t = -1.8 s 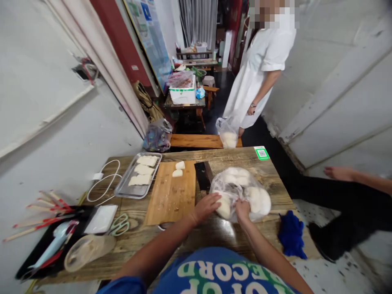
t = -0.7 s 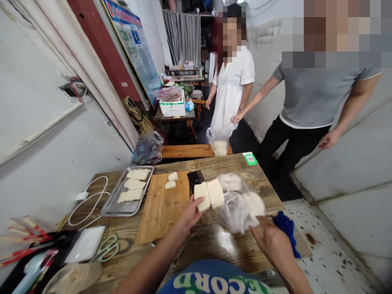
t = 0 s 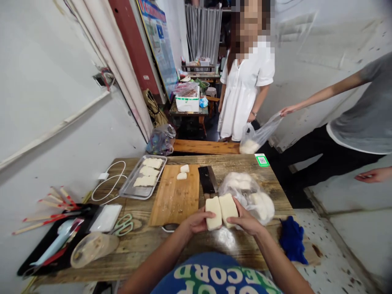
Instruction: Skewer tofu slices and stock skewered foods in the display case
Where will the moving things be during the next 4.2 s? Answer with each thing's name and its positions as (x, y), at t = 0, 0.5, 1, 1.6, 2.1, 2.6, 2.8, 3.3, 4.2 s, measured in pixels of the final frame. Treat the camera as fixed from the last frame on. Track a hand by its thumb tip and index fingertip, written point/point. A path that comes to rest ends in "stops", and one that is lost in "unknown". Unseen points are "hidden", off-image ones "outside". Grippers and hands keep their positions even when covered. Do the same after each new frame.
white bun-like block: (213, 213) (214, 216) (178, 202) (180, 208) (181, 210) (179, 211) (179, 211) (179, 211) (176, 214)
cleaver with wooden handle: (208, 180) (208, 180) (208, 180) (202, 180) (178, 184) (176, 184) (177, 184) (177, 183) (174, 183)
left hand: (216, 219)/(220, 206) (211, 219)/(218, 211) (180, 205)/(176, 195) (172, 216)/(173, 199) (169, 207)/(178, 199) (169, 207)/(177, 202) (170, 207)/(178, 202) (169, 205)/(178, 200) (167, 206)/(175, 200)
right hand: (230, 221)/(228, 197) (233, 219)/(225, 200) (233, 211)/(235, 203) (203, 200)/(208, 189) (199, 199)/(198, 197) (199, 202)/(197, 203) (200, 202)/(198, 203) (200, 199)/(198, 200) (194, 199)/(192, 199)

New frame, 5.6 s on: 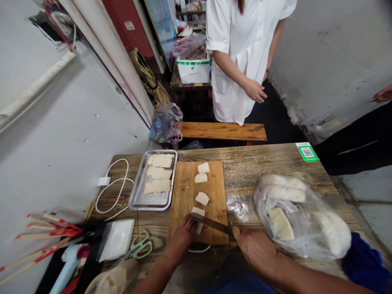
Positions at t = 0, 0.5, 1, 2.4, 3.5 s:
white bun-like block: (197, 219) (197, 219) (200, 226) stops
cleaver with wooden handle: (209, 222) (204, 217) hidden hidden (221, 254)
left hand: (193, 231)/(200, 220) (192, 230)/(200, 218) (181, 231)/(179, 221) (201, 207)/(205, 197) (206, 258)/(210, 248)
right hand: (244, 238)/(239, 238) (234, 230)/(229, 229) unknown

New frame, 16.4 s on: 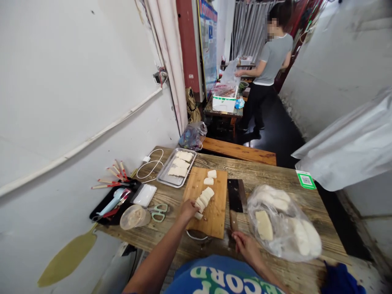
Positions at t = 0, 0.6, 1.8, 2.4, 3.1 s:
thin bamboo skewer: (233, 228) (230, 223) (232, 224) (230, 223) (229, 221)
white slice: hidden (201, 198) (206, 191) (212, 191) (213, 191)
right hand: (235, 235)/(231, 238) (232, 232)/(227, 231) (234, 238)/(228, 231) (235, 237)/(228, 232) (239, 242)/(232, 226)

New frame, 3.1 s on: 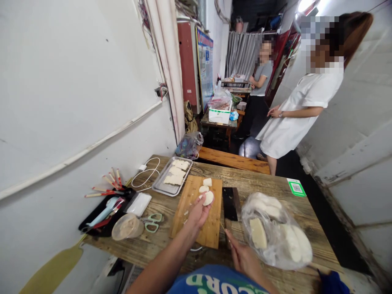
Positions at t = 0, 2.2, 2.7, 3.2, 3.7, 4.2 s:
thin bamboo skewer: (223, 226) (220, 241) (224, 240) stops
white slice: (208, 198) (214, 234) (219, 235) stops
white slice: hidden (192, 206) (197, 202) (200, 203) (202, 203) (206, 205)
left hand: (205, 195)/(206, 192) (191, 206)/(193, 204) (195, 202)/(195, 199) (198, 203)/(199, 198) (201, 204)/(202, 199) (205, 204)/(206, 199)
right hand: (232, 246)/(226, 231) (223, 243)/(219, 248) (226, 243)/(221, 245) unknown

